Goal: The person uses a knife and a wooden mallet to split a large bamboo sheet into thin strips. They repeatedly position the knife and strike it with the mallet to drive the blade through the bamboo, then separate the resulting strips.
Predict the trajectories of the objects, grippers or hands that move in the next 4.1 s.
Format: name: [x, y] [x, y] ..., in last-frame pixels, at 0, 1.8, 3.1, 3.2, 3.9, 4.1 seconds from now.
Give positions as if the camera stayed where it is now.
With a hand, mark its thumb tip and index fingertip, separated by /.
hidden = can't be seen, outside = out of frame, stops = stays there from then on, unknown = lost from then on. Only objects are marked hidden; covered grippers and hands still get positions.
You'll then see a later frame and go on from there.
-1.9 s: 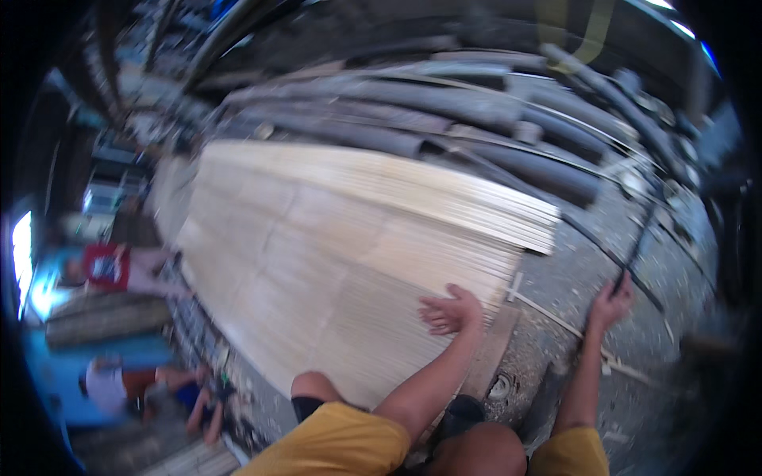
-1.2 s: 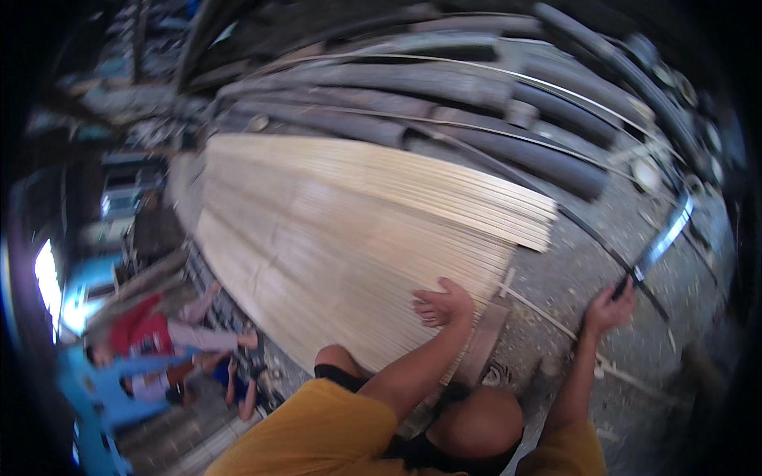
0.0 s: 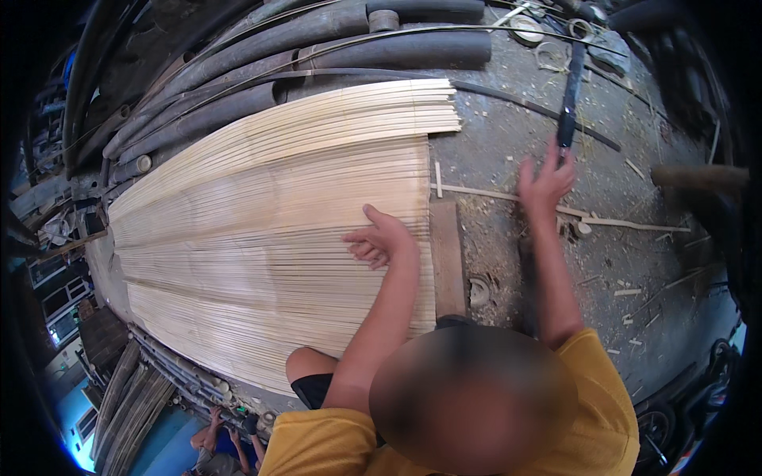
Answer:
pale flattened bamboo sheet: [274, 178] [266, 248] [290, 273] [289, 264] [278, 256] [278, 256]
left hand: [364, 211]/[346, 242] [354, 331]/[344, 319] [321, 352]/[301, 327] [318, 346]/[295, 323] [365, 305]/[345, 275] [438, 313]/[423, 282]
right hand: [524, 165]/[545, 142] [395, 210]/[397, 181] [400, 294]/[413, 263] [390, 276]/[397, 245] [522, 317]/[548, 302] [517, 320]/[547, 297]

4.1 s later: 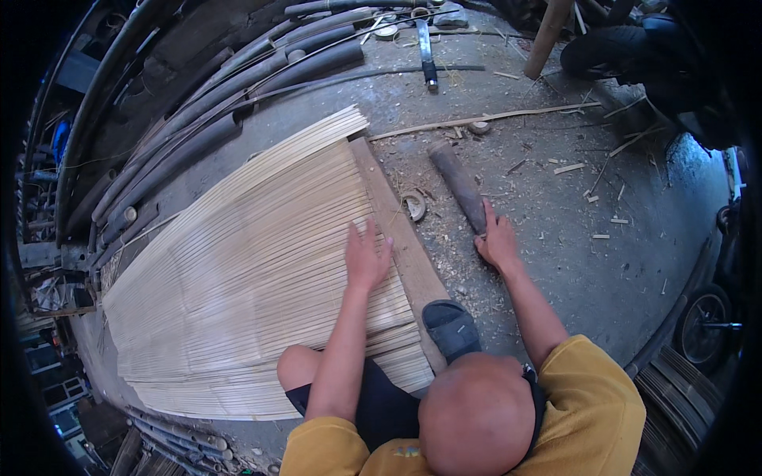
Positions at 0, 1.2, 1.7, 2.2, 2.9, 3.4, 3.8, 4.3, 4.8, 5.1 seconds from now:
black-handled knife: [425, 54] [444, 53] [371, 217] [364, 200] [374, 195] [357, 195] [367, 188] [372, 192] [367, 191] [365, 195]
dark bamboo log mallet: [460, 190] [470, 219] [470, 219] [470, 219] [474, 224] [423, 53] [381, 130] [421, 129] [421, 154] [416, 159]
left hand: [390, 244]/[368, 221] [417, 266]/[384, 241] [376, 242]/[363, 230] [375, 208]/[367, 196] [381, 207]/[373, 197] [375, 210]/[361, 196] [383, 212]/[375, 204] [377, 206]/[366, 193] [375, 204]/[364, 193] [379, 212]/[369, 199]
right hand: [477, 240]/[490, 201] [438, 81]/[450, 78] [410, 276]/[399, 258] [458, 240]/[467, 212] [469, 250]/[489, 212] [434, 99]/[447, 30] [399, 176]/[402, 132] [419, 179]/[427, 147] [427, 196]/[436, 166] [429, 210]/[436, 176]

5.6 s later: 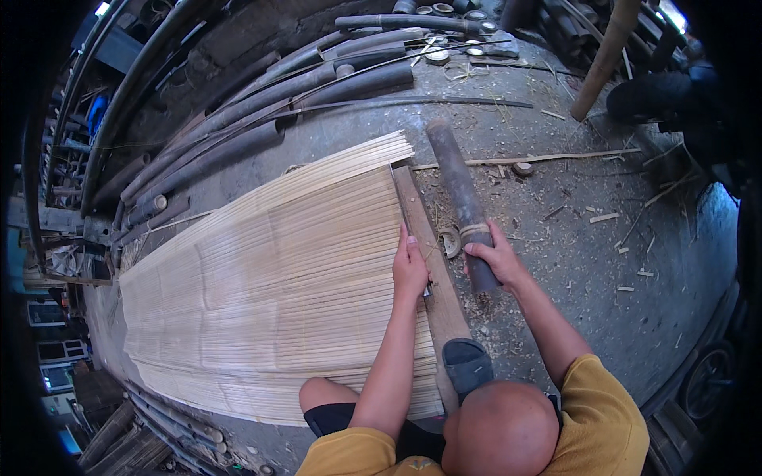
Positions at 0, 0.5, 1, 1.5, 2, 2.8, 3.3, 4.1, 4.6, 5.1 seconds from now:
dark bamboo log mallet: [463, 208] [455, 221] [456, 228] [458, 234] [454, 240] [454, 240] [452, 227] [383, 155] [584, 76] [421, 154]
right hand: [466, 249]/[478, 221] [460, 263]/[471, 235] [459, 269]/[471, 242] [460, 271]/[472, 244] [457, 275]/[468, 249] [457, 276]/[466, 250] [457, 277]/[473, 235] [447, 206]/[436, 153] [474, 162]/[482, 110] [445, 226]/[446, 157]

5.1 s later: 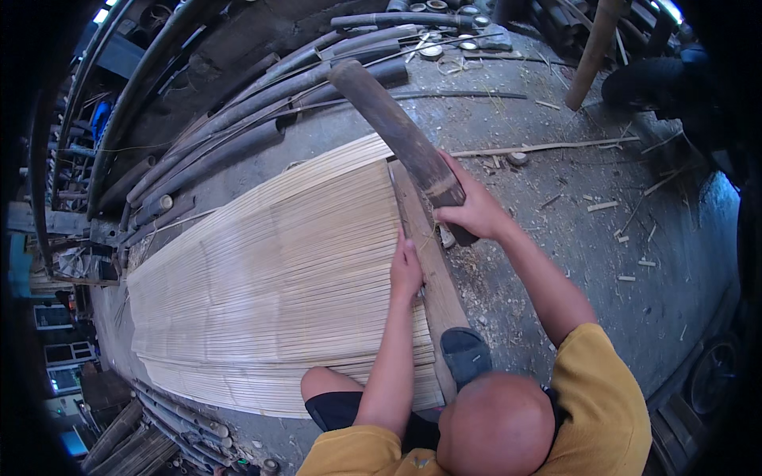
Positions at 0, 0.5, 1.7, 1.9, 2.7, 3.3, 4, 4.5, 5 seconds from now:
black-handled knife: [402, 226] [404, 238] [404, 242] [404, 247] [406, 255] [409, 269] [413, 270] [406, 270] [410, 289]
dark bamboo log mallet: [405, 145] [599, 94] [414, 153] [414, 127] [400, 157] [617, 130] [551, 100] [595, 115] [404, 212]
left hand: [405, 241]/[395, 228] [417, 260]/[408, 247] [414, 258]/[409, 248] [414, 264]/[405, 250] [417, 272]/[403, 257] [421, 285]/[409, 271] [422, 289]/[411, 274] stops
right hand: [435, 215]/[434, 149] [477, 166]/[490, 103] [444, 219]/[450, 160] [442, 200]/[452, 132] [440, 227]/[445, 168] [494, 187]/[515, 119] [520, 124]/[531, 38] [607, 116]/[576, 93] [450, 266]/[448, 213]

